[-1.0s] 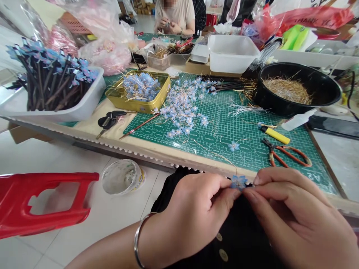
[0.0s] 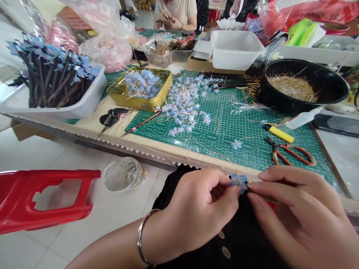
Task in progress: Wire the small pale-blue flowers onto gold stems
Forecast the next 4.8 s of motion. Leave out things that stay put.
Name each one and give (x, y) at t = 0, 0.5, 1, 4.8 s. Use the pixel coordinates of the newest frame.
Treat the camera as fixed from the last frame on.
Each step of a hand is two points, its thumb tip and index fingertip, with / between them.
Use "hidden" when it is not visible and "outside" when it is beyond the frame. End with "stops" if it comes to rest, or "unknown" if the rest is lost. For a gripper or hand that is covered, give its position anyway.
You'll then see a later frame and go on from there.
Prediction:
pale-blue flower with gold wire stem: (239, 182) (242, 188) (239, 189) (229, 175)
left hand: (237, 189)/(237, 196) (238, 195)/(236, 204) (237, 195)/(235, 207) (226, 178)/(221, 188)
right hand: (254, 190)/(250, 188) (253, 195)/(255, 208) (250, 196)/(247, 196) (243, 195)/(236, 206)

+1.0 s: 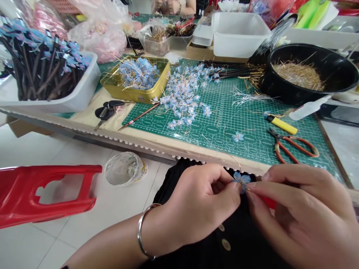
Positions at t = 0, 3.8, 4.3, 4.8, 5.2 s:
pale-blue flower with gold wire stem: (242, 181) (231, 167) (233, 173) (232, 171) (235, 174)
left hand: (239, 187)/(237, 199) (228, 171)/(222, 180) (230, 174)/(220, 181) (229, 173)/(219, 181) (234, 180)/(227, 187)
right hand: (253, 188)/(251, 189) (246, 187)/(238, 198) (266, 183)/(253, 180) (271, 177)/(253, 175) (255, 184)/(253, 191)

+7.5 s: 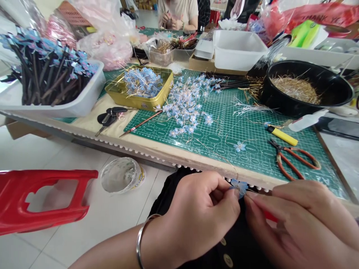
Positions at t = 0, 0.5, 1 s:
left hand: (235, 194)/(234, 205) (232, 195)/(233, 208) (228, 191)/(232, 202)
right hand: (252, 194)/(251, 209) (252, 195)/(252, 208) (254, 190)/(250, 192)

